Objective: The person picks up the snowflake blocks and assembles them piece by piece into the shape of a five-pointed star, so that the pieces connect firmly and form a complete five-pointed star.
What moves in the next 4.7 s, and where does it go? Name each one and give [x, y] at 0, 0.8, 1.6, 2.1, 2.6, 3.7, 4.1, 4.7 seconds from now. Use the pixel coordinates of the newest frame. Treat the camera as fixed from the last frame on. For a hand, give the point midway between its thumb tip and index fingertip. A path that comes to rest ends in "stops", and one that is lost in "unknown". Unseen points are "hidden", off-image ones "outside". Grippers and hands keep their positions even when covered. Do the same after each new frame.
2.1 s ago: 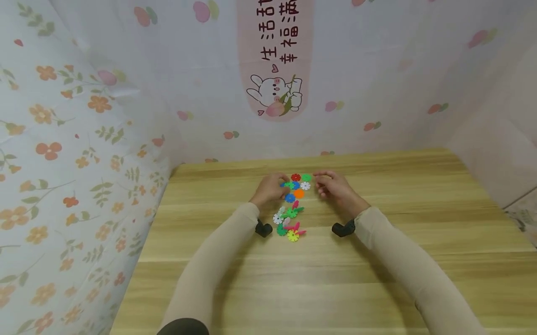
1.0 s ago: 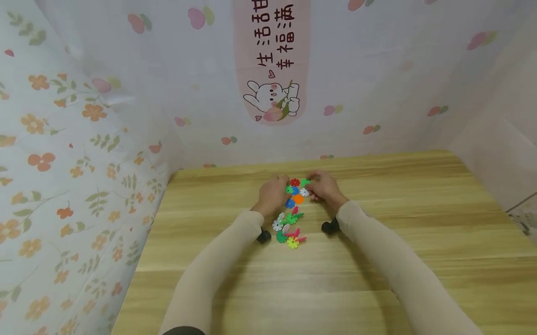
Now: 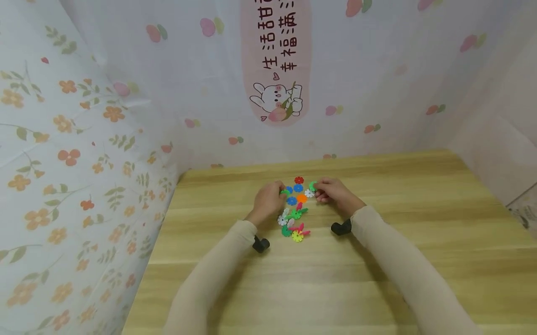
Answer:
light green snowflake block: [284, 193] [288, 199] [297, 207] [299, 206] [300, 207] [290, 201] stops
light green snowflake block: [313, 187] [315, 200] [307, 204] [308, 206] [304, 207] [297, 202] stops
left hand: [289, 194] [292, 200] [301, 208] [303, 210] [301, 209] [292, 203] stops
right hand: [317, 188] [319, 196] [312, 200] [312, 201] [309, 202] [315, 177] [313, 184] [311, 195]

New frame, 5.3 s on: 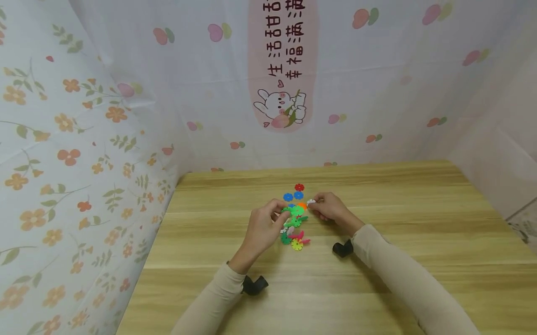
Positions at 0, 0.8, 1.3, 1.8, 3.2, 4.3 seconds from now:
light green snowflake block: [290, 210] [291, 211] [293, 213] [290, 216] [276, 212] [280, 213]
light green snowflake block: [297, 211] [298, 214] [298, 217] hidden [282, 213] [286, 213]
white snowflake block: [311, 202] [307, 207] [302, 213] [297, 217] [286, 213] [291, 214]
left hand: [292, 212] [297, 212] [298, 215] [294, 219] [281, 215] [286, 215]
right hand: [313, 206] [308, 203] [304, 208] [300, 212] [304, 204] [309, 208]

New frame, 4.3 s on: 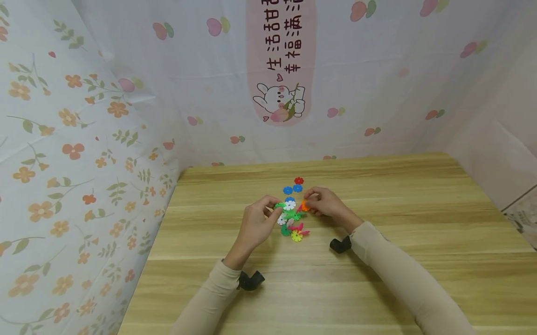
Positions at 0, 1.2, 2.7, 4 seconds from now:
light green snowflake block: [279, 206] [283, 208] [275, 215] [265, 217]
light green snowflake block: [285, 206] [288, 208] [279, 212] [269, 214]
white snowflake block: [289, 205] [295, 207] [286, 210] [275, 212]
orange snowflake block: [305, 207] [305, 200] [294, 204] [284, 207]
right hand: [308, 201] [309, 198] [300, 202] [297, 212]

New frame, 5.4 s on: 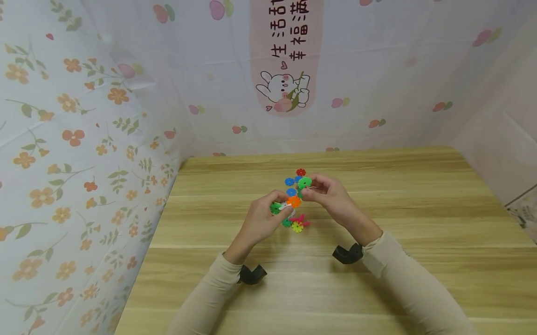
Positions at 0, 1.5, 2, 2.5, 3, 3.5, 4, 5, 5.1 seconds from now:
light green snowflake block: [274, 209] [283, 226] [292, 244] [287, 239] [287, 237] [286, 237] [286, 236] [292, 230] [292, 229]
light green snowflake block: [278, 206] [288, 223] [300, 238] [294, 233] [294, 230] [294, 229] [293, 228] [299, 225] [299, 225]
white snowflake block: [284, 206] [291, 218] [295, 236] [289, 229] [289, 228] [288, 227] [288, 227] [294, 225] [294, 224]
orange snowflake block: [294, 201] [297, 213] [297, 225] [290, 221] [289, 219] [289, 218] [287, 218] [293, 216] [293, 216]
green and pink snowflake block cluster: [305, 184] [300, 193] [288, 208] [282, 205] stops
blue snowflake block: [291, 193] [291, 193] [291, 193] [291, 193] [291, 193] [290, 192] [294, 193] [302, 201] [303, 201]
left hand: [295, 204] [291, 201] [292, 209] [282, 205] stops
right hand: [304, 188] [302, 195] [291, 207] [298, 183] [296, 186] [294, 192] [298, 199] [306, 204] [307, 205]

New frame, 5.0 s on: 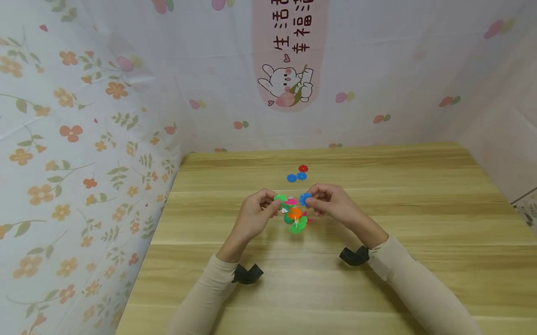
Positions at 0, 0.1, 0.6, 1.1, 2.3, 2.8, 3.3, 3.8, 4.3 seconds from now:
light green snowflake block: [294, 228] [295, 227] [298, 227] [294, 235] [277, 241] [276, 241] [278, 237] [286, 239] [285, 237]
light green snowflake block: [302, 222] [302, 223] [305, 224] [302, 231] [282, 235] [281, 234] [283, 232] [291, 232] [290, 231]
white snowflake block: [296, 222] [297, 222] [300, 222] [297, 230] [277, 230] [277, 229] [278, 231] [285, 229] [285, 228]
orange snowflake block: [295, 214] [296, 213] [301, 214] [297, 221] [276, 220] [275, 220] [278, 222] [284, 220] [284, 219]
green and pink snowflake block cluster: [284, 201] [284, 201] [288, 202] [285, 208] [261, 208] [260, 208] [263, 211] [269, 209] [269, 207]
blue snowflake block: [305, 199] [306, 199] [306, 202] [301, 209] [277, 205] [275, 205] [278, 208] [286, 206] [286, 204]
white and green snowflake block cluster: [284, 209] [284, 209] [284, 209] [284, 209] [284, 209] [286, 206] [287, 202] [300, 184] [297, 187]
right hand: [309, 202] [310, 202] [310, 206] [305, 211] [289, 191] [287, 204] [292, 203] [298, 184] [294, 188]

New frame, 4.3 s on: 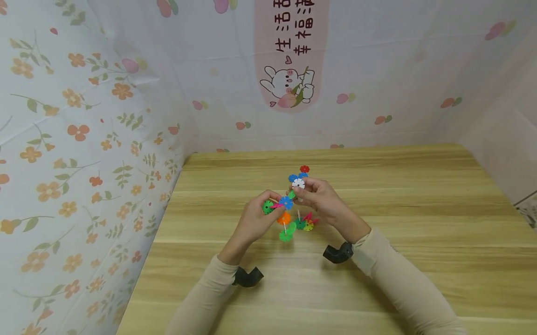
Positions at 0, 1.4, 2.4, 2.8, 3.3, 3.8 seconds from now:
light green snowflake block: [285, 236] [291, 239] [319, 242] [313, 234] stops
light green snowflake block: [290, 230] [296, 231] [316, 233] [310, 226] stops
white snowflake block: [285, 227] [291, 229] [311, 236] [307, 230] [306, 228] [303, 228]
orange snowflake block: [284, 219] [287, 221] [302, 232] [298, 227] [296, 225] [294, 226]
green and pink snowflake block cluster: [270, 207] [271, 211] [285, 239] [282, 236] [280, 237] [277, 238]
blue snowflake block: [286, 203] [284, 203] [289, 221] [285, 218] [281, 218] [279, 218]
white and green snowflake block cluster: [297, 186] [288, 187] [281, 204] [274, 202] [269, 203] [267, 203]
left hand: [287, 205] [288, 207] [278, 203] [274, 203] [268, 204] [267, 204]
right hand: [295, 188] [296, 192] [289, 204] [304, 173] [301, 166] [293, 176]

